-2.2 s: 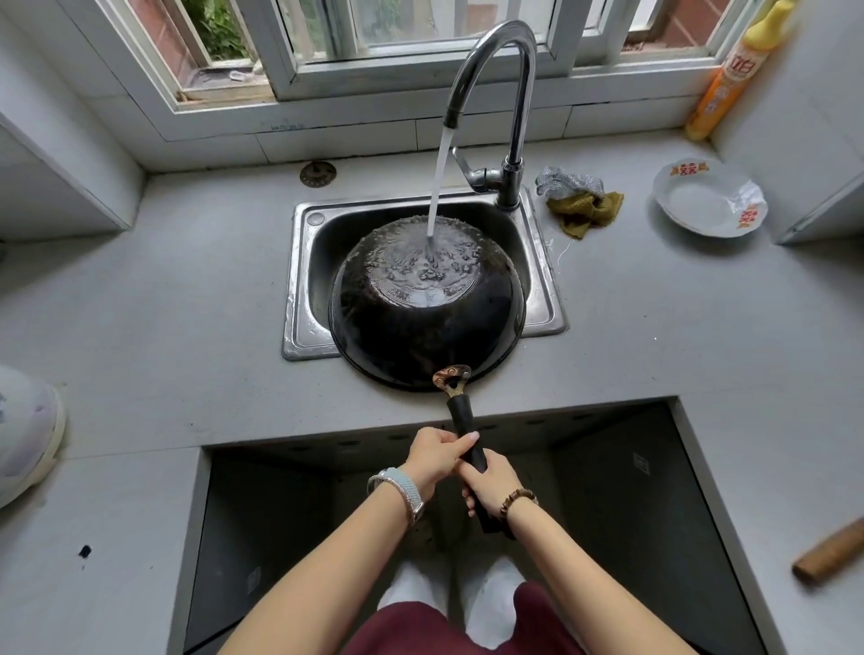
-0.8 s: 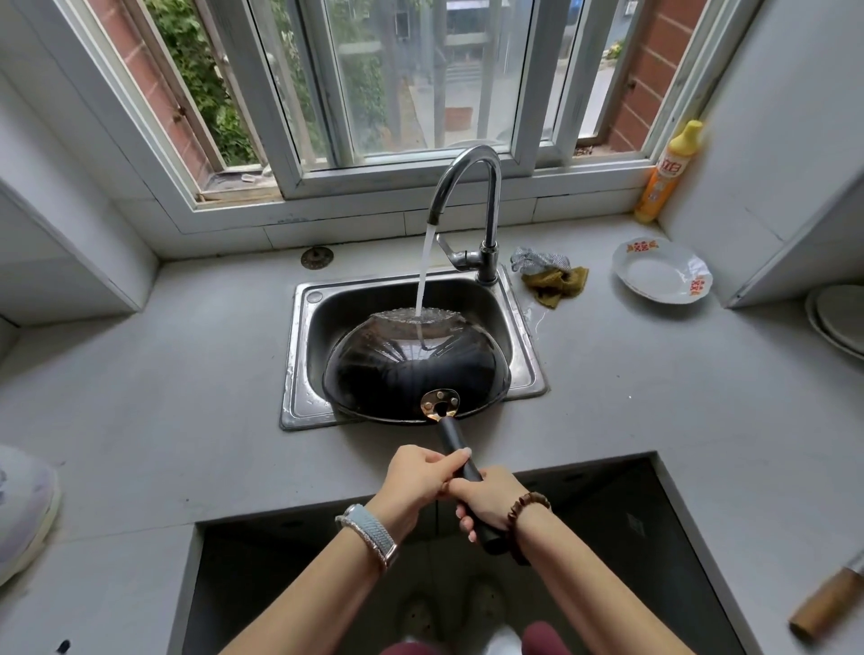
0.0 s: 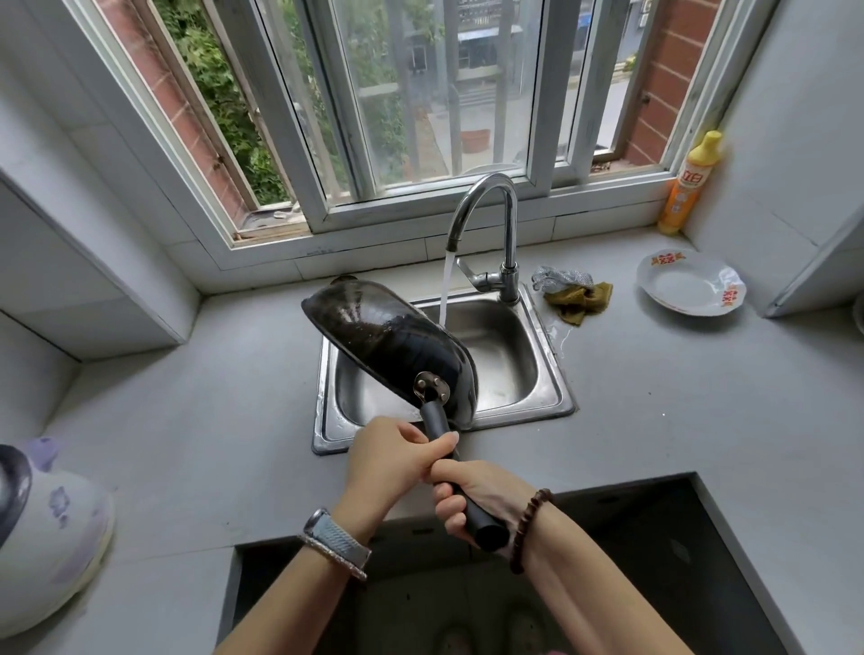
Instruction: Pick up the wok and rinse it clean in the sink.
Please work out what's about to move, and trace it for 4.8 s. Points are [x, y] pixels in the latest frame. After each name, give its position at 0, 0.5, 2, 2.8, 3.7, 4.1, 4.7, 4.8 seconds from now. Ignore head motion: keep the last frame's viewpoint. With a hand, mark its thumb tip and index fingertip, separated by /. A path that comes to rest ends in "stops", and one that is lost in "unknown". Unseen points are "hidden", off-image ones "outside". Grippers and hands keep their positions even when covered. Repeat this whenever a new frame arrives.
black wok: [391, 347] [370, 327] [286, 277] [257, 334] [355, 363] [407, 383] [429, 390] [428, 392]
left hand: [456, 431]/[434, 461] [438, 411]/[407, 451] [393, 372]/[375, 392] [354, 378]/[342, 397] [430, 442]/[423, 460] [472, 465]/[464, 482] [487, 484]/[478, 498] [492, 492]/[487, 505]
right hand: [419, 477]/[424, 478] [395, 465]/[399, 468] [325, 459]/[346, 456] unknown

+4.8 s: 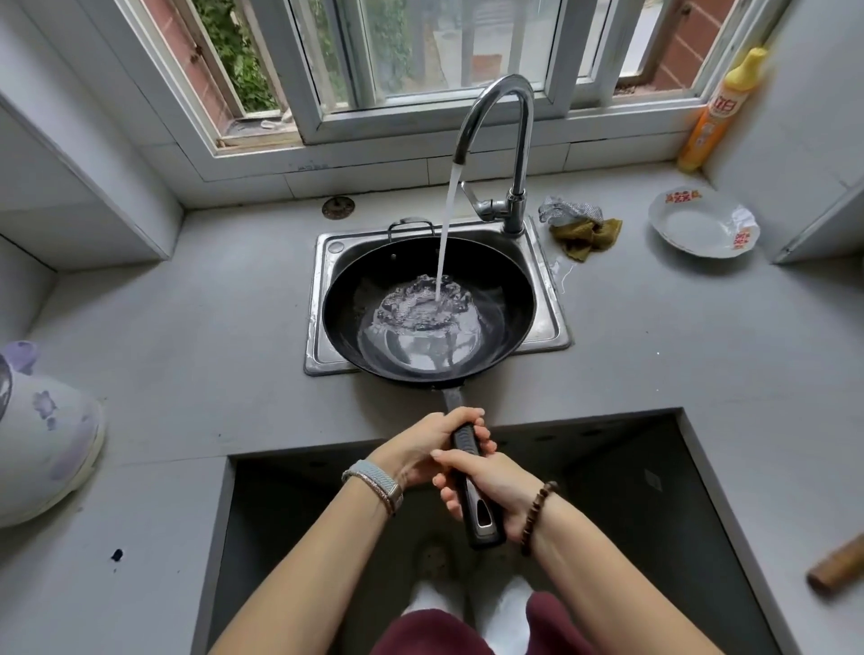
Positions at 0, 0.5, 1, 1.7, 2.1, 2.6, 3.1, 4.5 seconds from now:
black wok: [428, 311] [425, 318] [426, 309] [424, 310] [424, 310] [425, 312] [413, 285] [316, 168]
left hand: [486, 413]/[481, 424] [500, 439]/[508, 464] [489, 398]/[498, 427] [496, 421]/[507, 448] [494, 411]/[505, 439] [499, 431]/[504, 454] [487, 399]/[486, 420] [375, 322]/[359, 355]
right hand: [428, 455]/[435, 467] [456, 488]/[466, 500] [445, 445]/[453, 457] [453, 468]/[463, 480] [448, 457]/[460, 468] [461, 483]/[471, 486] [457, 454]/[474, 455] [352, 365]/[399, 393]

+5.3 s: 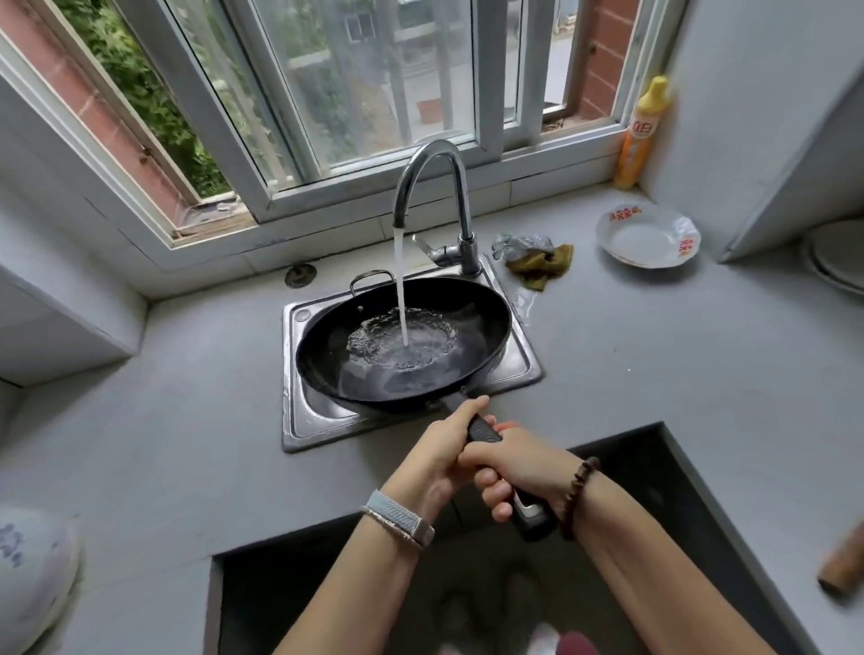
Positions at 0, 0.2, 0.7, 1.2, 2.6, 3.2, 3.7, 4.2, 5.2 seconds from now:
black wok: [404, 343] [413, 344] [350, 356] [423, 325] [319, 308] [201, 256] [214, 226] [227, 219] [245, 213]
left hand: [491, 401]/[492, 425] [501, 406]/[503, 430] [450, 400]/[450, 427] [508, 406]/[498, 427] [399, 380]/[407, 413] [300, 382]/[281, 429] [291, 374]/[274, 416] [298, 374]/[278, 414] [305, 367]/[282, 407]
right hand: [462, 464]/[473, 453] [465, 464]/[483, 451] [412, 464]/[426, 453] [475, 474]/[475, 462] [367, 441]/[406, 437] [254, 445]/[313, 446] unknown

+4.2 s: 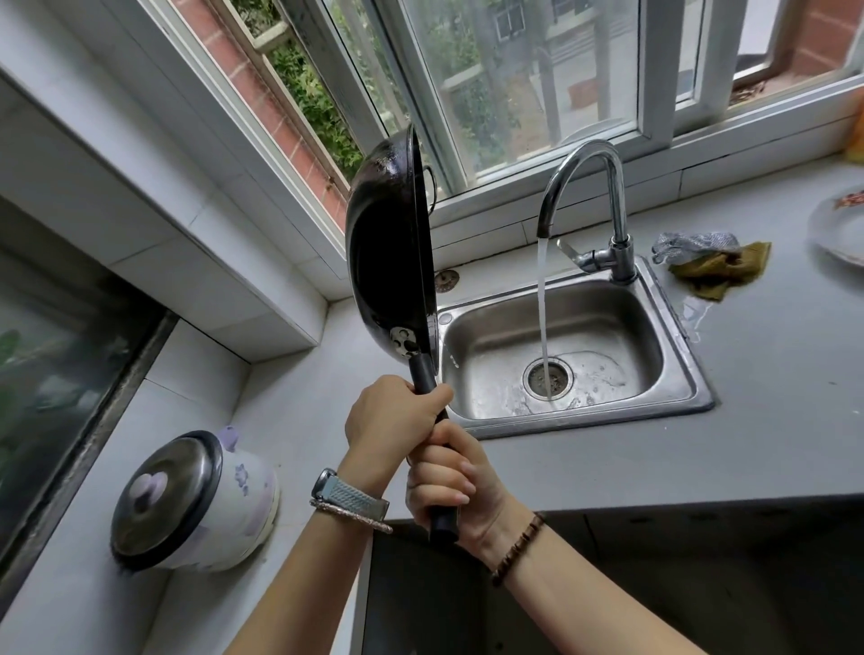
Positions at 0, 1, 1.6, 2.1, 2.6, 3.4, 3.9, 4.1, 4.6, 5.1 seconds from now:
black wok: [391, 246] [406, 240] [415, 239] [412, 233] [413, 235] [417, 243] [424, 264] [414, 252] [412, 261] [410, 268]
left hand: [441, 383]/[423, 418] [448, 377]/[427, 413] [454, 373]/[431, 408] [453, 371]/[432, 406] [453, 375]/[429, 409] [453, 378]/[430, 414] [461, 391]/[438, 426] stops

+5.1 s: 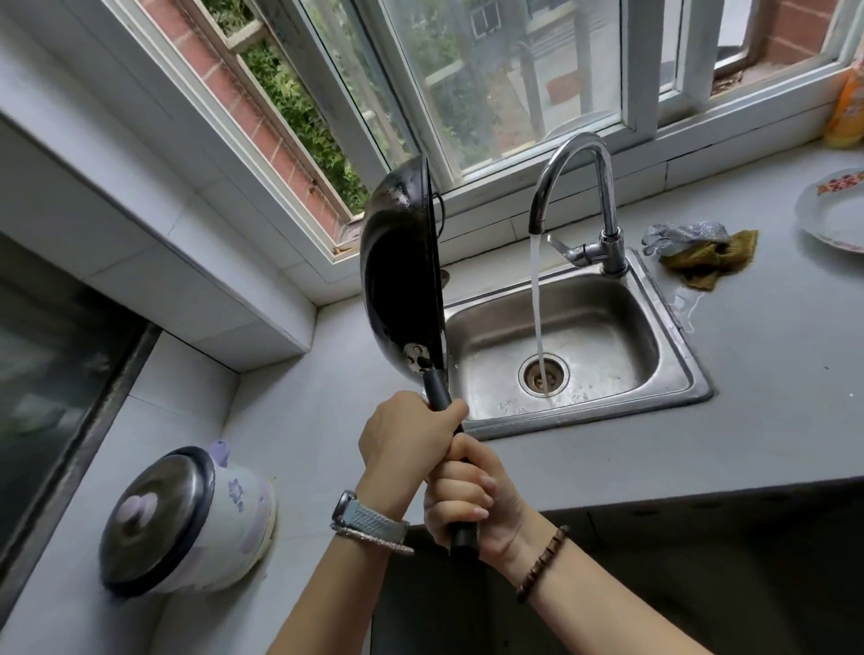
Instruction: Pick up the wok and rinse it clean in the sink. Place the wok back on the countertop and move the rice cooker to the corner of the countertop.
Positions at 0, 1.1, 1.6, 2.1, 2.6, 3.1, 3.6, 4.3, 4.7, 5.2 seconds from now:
black wok: [404, 270] [328, 350] [330, 379] [334, 379] [343, 387] [345, 389] stops
left hand: [454, 395]/[433, 433] [404, 414]/[411, 435] [388, 430]/[391, 445] [386, 430]/[390, 444] [404, 458]/[411, 468] [409, 461]/[418, 469] [337, 458]/[324, 438] [438, 340]/[429, 314] [479, 302]/[474, 280] [481, 292]/[473, 274]

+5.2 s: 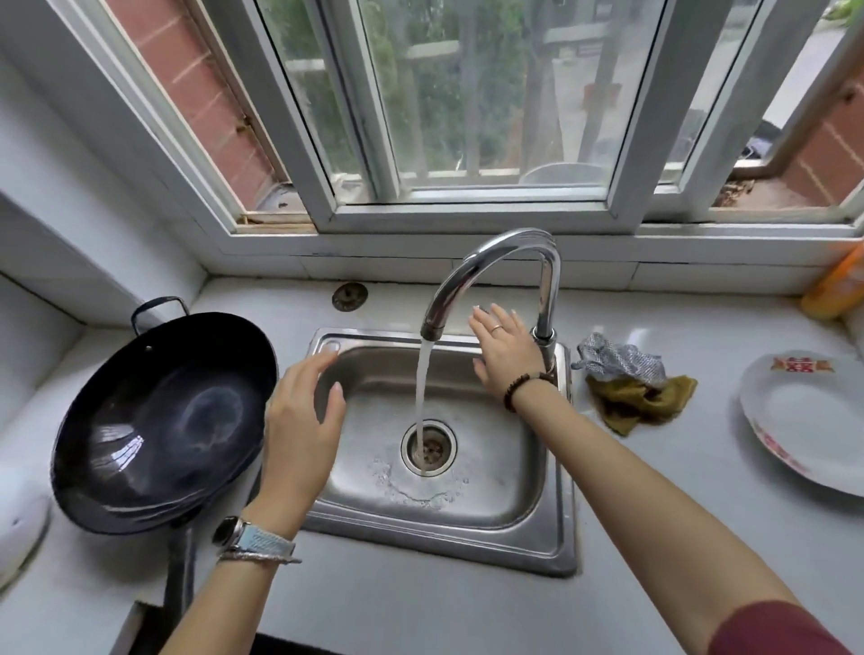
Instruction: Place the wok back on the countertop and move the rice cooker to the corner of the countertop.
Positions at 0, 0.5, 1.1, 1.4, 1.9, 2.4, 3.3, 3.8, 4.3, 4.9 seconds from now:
black wok: [165, 421] [165, 421] [165, 421] [165, 421] [165, 421] [166, 416] [163, 417] [157, 433] [147, 466] outside
left hand: [335, 388]/[336, 357] [336, 394]/[337, 364] [323, 414]/[324, 380] [300, 446]/[307, 417] [148, 562]/[158, 539] [173, 563]/[185, 576] [206, 548]/[201, 566] [196, 590]/[191, 606] outside outside
right hand: [479, 362]/[473, 320] [479, 325]/[469, 303] [507, 348]/[485, 306] [480, 391]/[474, 358] [292, 534]/[294, 512] [153, 611]/[197, 585] [148, 603]/[147, 610] [135, 645]/[144, 648] outside outside

